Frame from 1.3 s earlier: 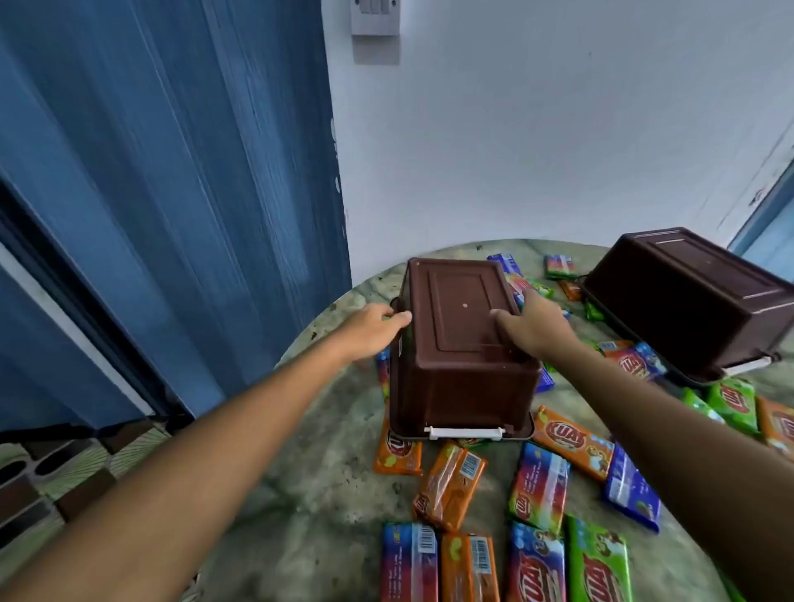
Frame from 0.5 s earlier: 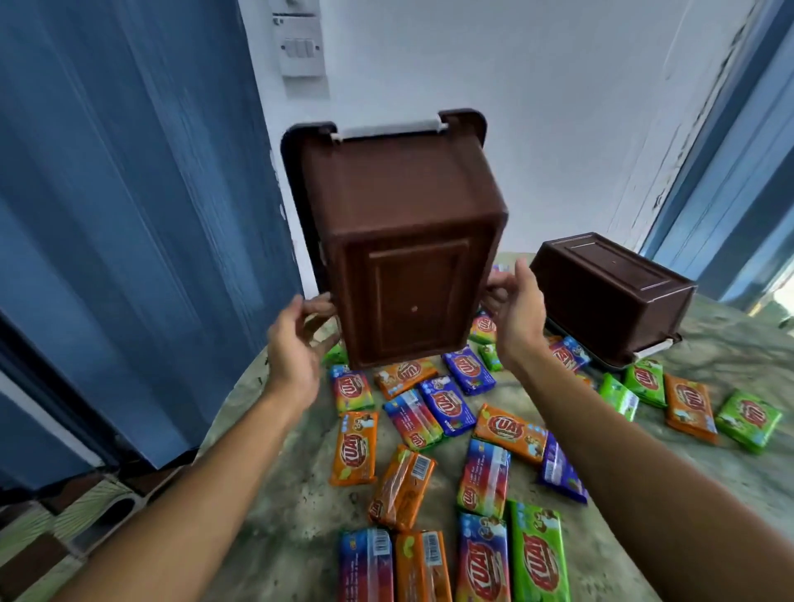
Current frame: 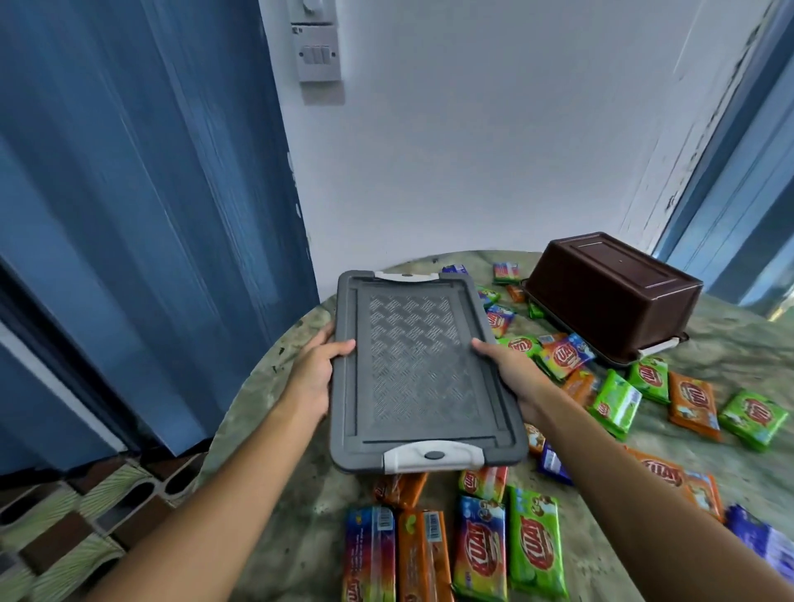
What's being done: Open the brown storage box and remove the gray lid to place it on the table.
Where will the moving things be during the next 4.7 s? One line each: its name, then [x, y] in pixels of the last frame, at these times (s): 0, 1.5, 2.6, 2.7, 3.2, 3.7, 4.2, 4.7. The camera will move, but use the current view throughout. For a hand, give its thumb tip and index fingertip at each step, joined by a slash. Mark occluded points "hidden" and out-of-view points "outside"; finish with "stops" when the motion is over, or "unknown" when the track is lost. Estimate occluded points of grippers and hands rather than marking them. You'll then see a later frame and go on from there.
gray plastic lid: [422, 369] [470, 486] outside outside outside outside outside outside
left hand: [352, 347]/[349, 320] [338, 494]/[317, 512] outside outside outside outside outside outside
right hand: [471, 344]/[461, 357] [603, 496]/[578, 484] outside outside outside outside outside outside

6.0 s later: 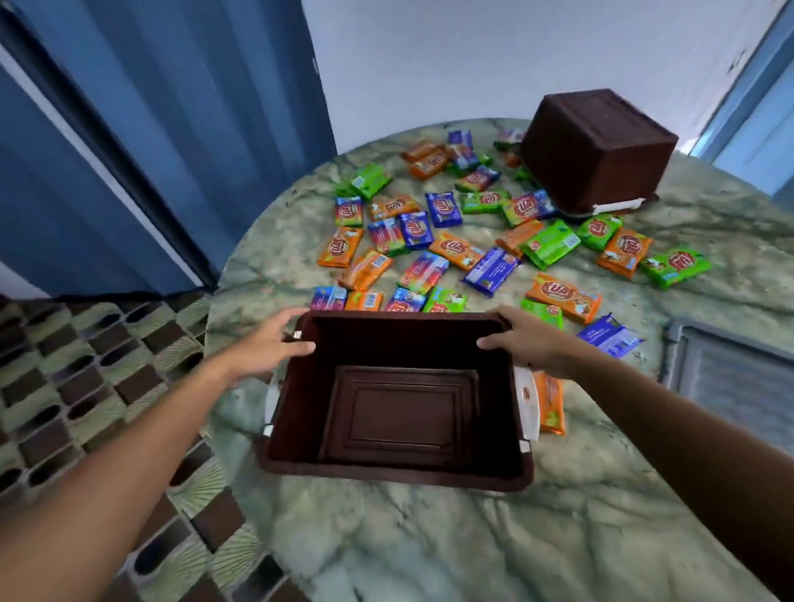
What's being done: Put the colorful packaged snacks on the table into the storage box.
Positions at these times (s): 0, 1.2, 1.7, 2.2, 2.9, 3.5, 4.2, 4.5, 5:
brown storage box: [399, 400] [395, 452] [395, 452] [395, 452] [395, 452] [404, 464] [461, 421] [451, 412] [451, 412]
green snack packet: [542, 313] [542, 313] [535, 354] [422, 307] [391, 424] [406, 424] stops
orange snack packet: [550, 402] [550, 402] [528, 406] [493, 346] [481, 371] [474, 386] stops
green snack packet: [444, 300] [444, 300] [444, 300] [444, 300] [444, 300] [444, 300] [444, 300] [437, 312] [440, 317]
left hand: [308, 352]/[311, 322] [516, 302]/[552, 301] [520, 341]/[557, 336] [378, 327]/[411, 283] [383, 416]/[395, 395] [374, 370]/[375, 367] [401, 348]/[397, 345] [410, 320]/[403, 294] [411, 330]/[410, 277]
right hand: [481, 341]/[480, 330] [539, 356]/[564, 362] [512, 384]/[548, 373] [466, 366]/[499, 323] [406, 422]/[420, 414] [503, 395]/[487, 392] [472, 329]/[468, 327] [433, 308]/[418, 299] [450, 324]/[425, 298]

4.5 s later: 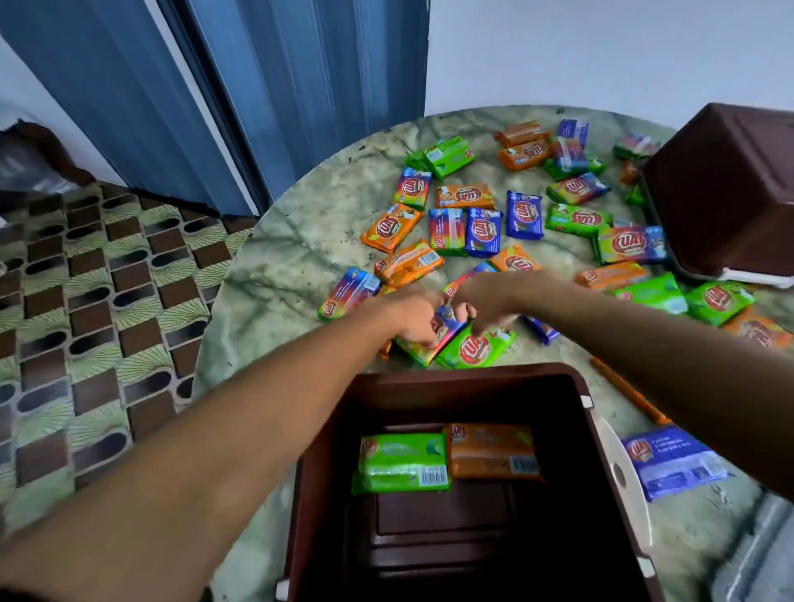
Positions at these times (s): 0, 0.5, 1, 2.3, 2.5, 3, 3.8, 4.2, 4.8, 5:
brown storage box: [465, 494] [465, 494] [465, 494] [465, 494] [465, 494] [465, 494] [465, 494] [465, 494] [448, 455] [481, 442]
rainbow snack packet: [434, 333] [443, 331] [424, 413] [407, 520] stops
green snack packet: [476, 346] [478, 348] [505, 402] [502, 515] stops
rainbow snack packet: [349, 293] [349, 293] [349, 293] [360, 298] [366, 295] [359, 304] [412, 447] [544, 423] stops
orange snack packet: [387, 298] [387, 298] [387, 298] [387, 298] [378, 323] [398, 334] [480, 451] [619, 517] stops
left hand: [440, 346]/[443, 309] [439, 356]/[457, 290] [407, 473]/[444, 375] [365, 300]/[374, 280] [365, 297]/[376, 278] [359, 324]/[364, 283] [394, 470]/[436, 429] [346, 388]/[344, 356] [376, 333]/[382, 337] [460, 301]/[465, 305]
right hand: [473, 341]/[458, 322] [487, 363]/[467, 320] [519, 449]/[516, 364] [421, 297]/[406, 275] [408, 303]/[372, 288] [423, 344]/[409, 309] [516, 457]/[502, 424] [529, 383]/[522, 348] [575, 383]/[572, 414] [650, 435]/[630, 446]

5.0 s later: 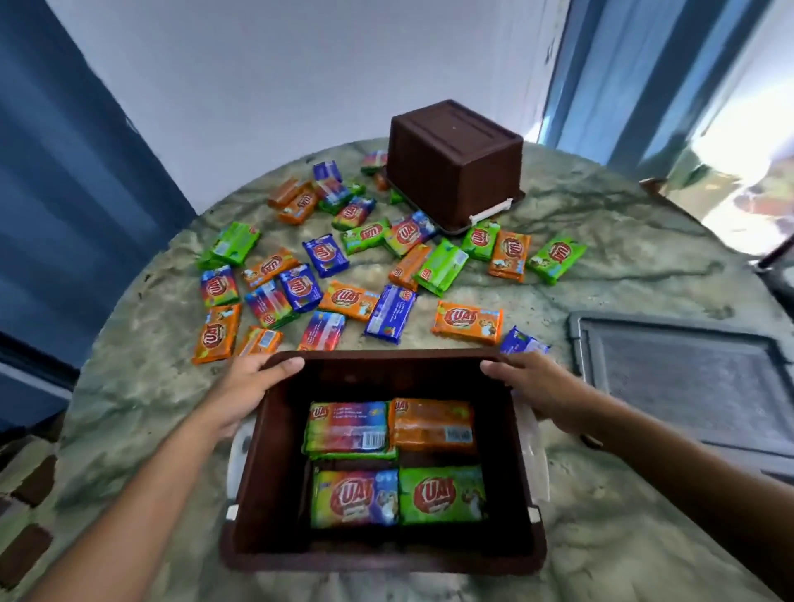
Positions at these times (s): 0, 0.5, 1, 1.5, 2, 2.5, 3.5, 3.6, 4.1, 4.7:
brown storage box: [386, 462] [447, 455] [461, 455] [461, 455] [461, 455] [461, 455] [446, 470] [434, 470] [385, 453] [380, 451]
orange snack packet: [468, 321] [468, 321] [468, 321] [478, 325] [478, 279] [419, 452] [350, 514] stops
blue snack packet: [524, 343] [524, 343] [524, 343] [511, 363] [560, 288] [474, 490] [432, 467] stops
left hand: [300, 364]/[307, 364] [416, 338]/[414, 340] [476, 308]/[482, 289] [453, 350]/[480, 312] [450, 300]/[485, 257] [390, 469]/[441, 425] [356, 336]/[360, 350] [318, 356]/[325, 364] [245, 391]/[238, 405] [339, 356]/[323, 326]
right hand: [480, 366]/[477, 382] [580, 418]/[565, 418] [539, 342]/[516, 325] [518, 362]/[487, 351] [546, 314]/[565, 281] [458, 509]/[479, 468] [560, 385]/[538, 411] [528, 363]/[511, 390] [427, 289]/[441, 318] [418, 323]/[383, 306]

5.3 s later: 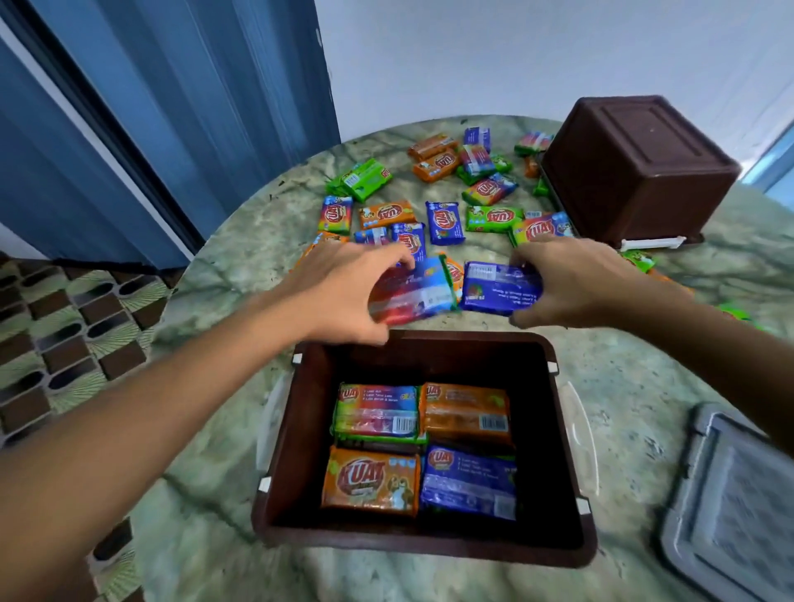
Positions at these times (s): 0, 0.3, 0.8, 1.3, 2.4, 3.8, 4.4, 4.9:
rainbow snack packet: [411, 292] [388, 401] [391, 401] [391, 400] [383, 415] [373, 390] stops
blue snack packet: [500, 288] [461, 411] [455, 401] [470, 398] [478, 417] [446, 410] [454, 395] [454, 395]
orange snack packet: [342, 290] [342, 290] [342, 290] [342, 290] [349, 296] [378, 482] stops
orange snack packet: [453, 276] [453, 276] [453, 276] [453, 276] [448, 277] [471, 479] stops
left hand: [388, 333]/[410, 267] [364, 432]/[395, 380] [376, 403]/[394, 388] [378, 406]/[399, 385] [358, 305]/[360, 270] [373, 437]/[396, 397] [393, 434]/[398, 373] [388, 426]/[392, 372]
right hand: [508, 322]/[512, 275] [477, 445]/[471, 391] [478, 409]/[468, 397] [467, 410]/[460, 411] [445, 294]/[452, 256] [478, 436]/[449, 398] [452, 422]/[475, 364] [455, 414]/[485, 377]

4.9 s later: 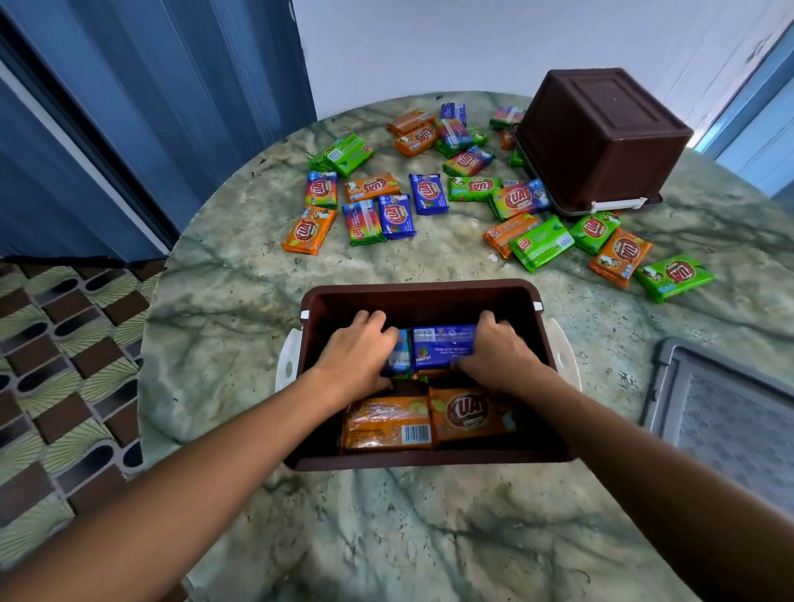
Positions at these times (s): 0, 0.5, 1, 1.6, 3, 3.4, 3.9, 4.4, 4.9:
orange snack packet: [387, 423] [387, 423] [387, 423] [390, 408] [361, 386] [360, 390] [367, 391] [379, 397] [380, 394]
orange snack packet: [471, 413] [471, 413] [471, 413] [462, 397] [449, 387] [458, 391] [451, 393] [441, 393] [437, 393]
left hand: [392, 376]/[392, 328] [390, 369]/[389, 328] [411, 388]/[398, 326] [404, 438]/[419, 375] [435, 421]/[416, 344] [451, 427]/[467, 338] [410, 433]/[436, 327] [403, 430]/[390, 333] [410, 424]/[393, 335]
right hand: [453, 360]/[477, 327] [459, 336]/[481, 323] [461, 336]/[471, 337] [473, 412]/[455, 360] [482, 360]/[490, 326] [477, 324]/[481, 338] [467, 369]/[473, 345] [433, 396]/[433, 329] [437, 419]/[428, 335]

